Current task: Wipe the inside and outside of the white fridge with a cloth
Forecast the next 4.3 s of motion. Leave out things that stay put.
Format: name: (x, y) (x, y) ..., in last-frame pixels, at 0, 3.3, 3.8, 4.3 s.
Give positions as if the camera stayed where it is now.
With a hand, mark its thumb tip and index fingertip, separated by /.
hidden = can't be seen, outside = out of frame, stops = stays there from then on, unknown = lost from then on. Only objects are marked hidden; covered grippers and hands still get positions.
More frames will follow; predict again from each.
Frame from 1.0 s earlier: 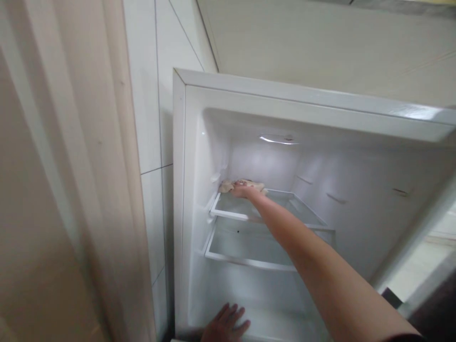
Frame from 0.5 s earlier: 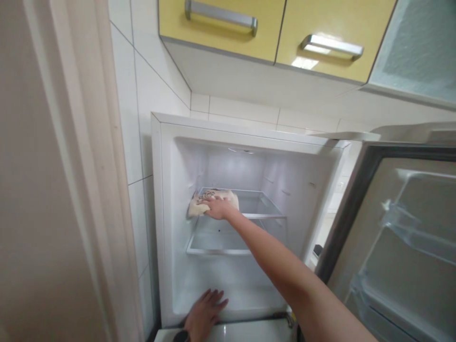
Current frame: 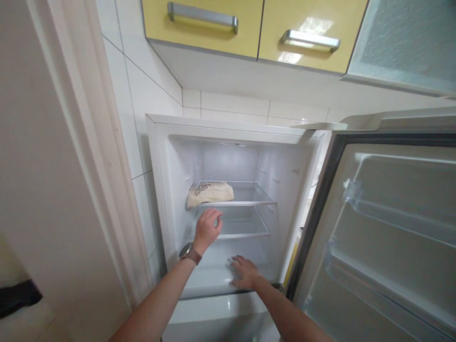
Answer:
left hand: (218, 218)/(223, 216) (222, 187)/(221, 190) unknown

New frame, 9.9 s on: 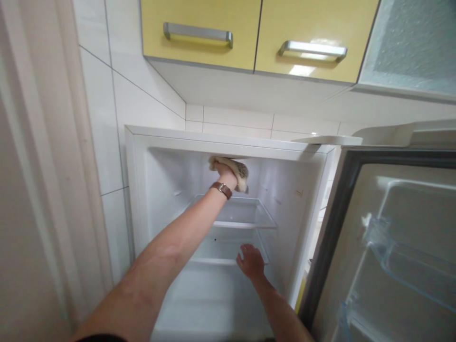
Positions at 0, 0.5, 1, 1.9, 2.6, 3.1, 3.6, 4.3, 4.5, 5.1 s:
beige patterned cloth: (232, 171) (210, 180) (184, 192) hidden hidden (219, 209) stops
right hand: (240, 254)/(241, 250) (240, 255)/(241, 251) (240, 254)/(241, 251) (240, 255)/(241, 251) (241, 255)/(242, 252) (241, 254)/(242, 250) (241, 254)/(242, 249) (243, 254)/(243, 248) (223, 259)/(222, 258) (206, 218)/(215, 199)

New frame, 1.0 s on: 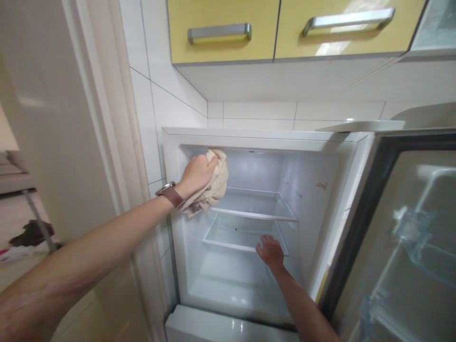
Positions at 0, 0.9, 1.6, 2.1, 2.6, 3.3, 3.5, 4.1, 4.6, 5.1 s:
beige patterned cloth: (208, 182) hidden hidden (239, 200) (240, 202) (240, 202) (240, 202) (240, 200) (238, 196) (225, 162)
right hand: (260, 243)/(261, 241) (259, 244)/(261, 241) (260, 244)/(261, 241) (260, 244)/(261, 240) (260, 244)/(261, 239) (262, 243)/(262, 238) (243, 246)/(242, 244) (227, 207)/(235, 191) (240, 195)/(237, 190) (222, 163)/(224, 154)

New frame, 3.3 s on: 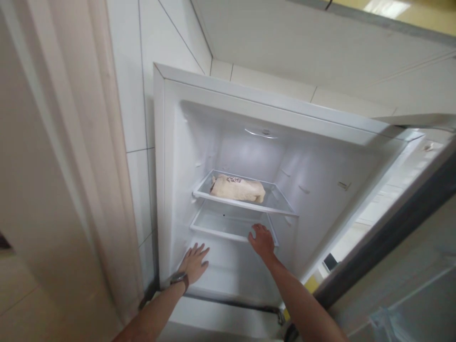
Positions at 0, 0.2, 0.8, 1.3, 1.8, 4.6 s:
beige patterned cloth: (238, 189) (238, 189) (237, 187) (234, 182) (225, 141) (219, 177)
right hand: (253, 232)/(253, 227) (235, 234)/(233, 232) (224, 194)/(233, 176) (238, 181)/(234, 175) (221, 143)/(225, 132) (218, 185)/(211, 183)

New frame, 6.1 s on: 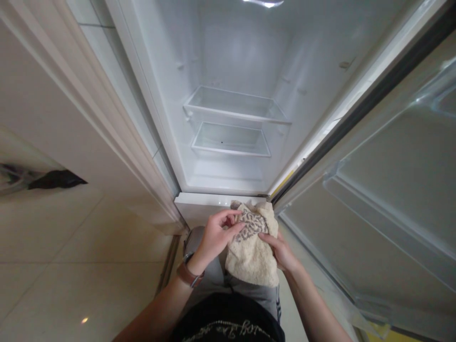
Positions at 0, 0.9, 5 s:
beige patterned cloth: (252, 244) (247, 240) (240, 241)
left hand: (244, 224)/(242, 216) (227, 208)/(230, 213) unknown
right hand: (259, 233)/(253, 222) (254, 234)/(249, 219) (251, 224)/(251, 217)

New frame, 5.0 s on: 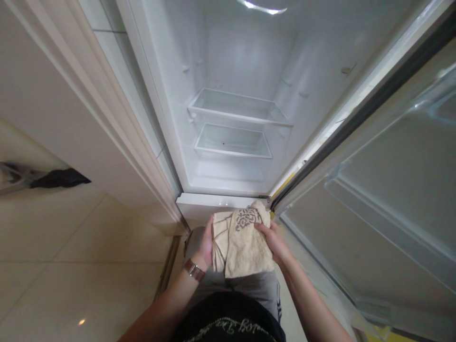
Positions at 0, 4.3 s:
beige patterned cloth: (242, 241) (192, 271)
white fridge door: (381, 195) (298, 82)
right hand: (253, 224)/(253, 218) outside/(264, 341)

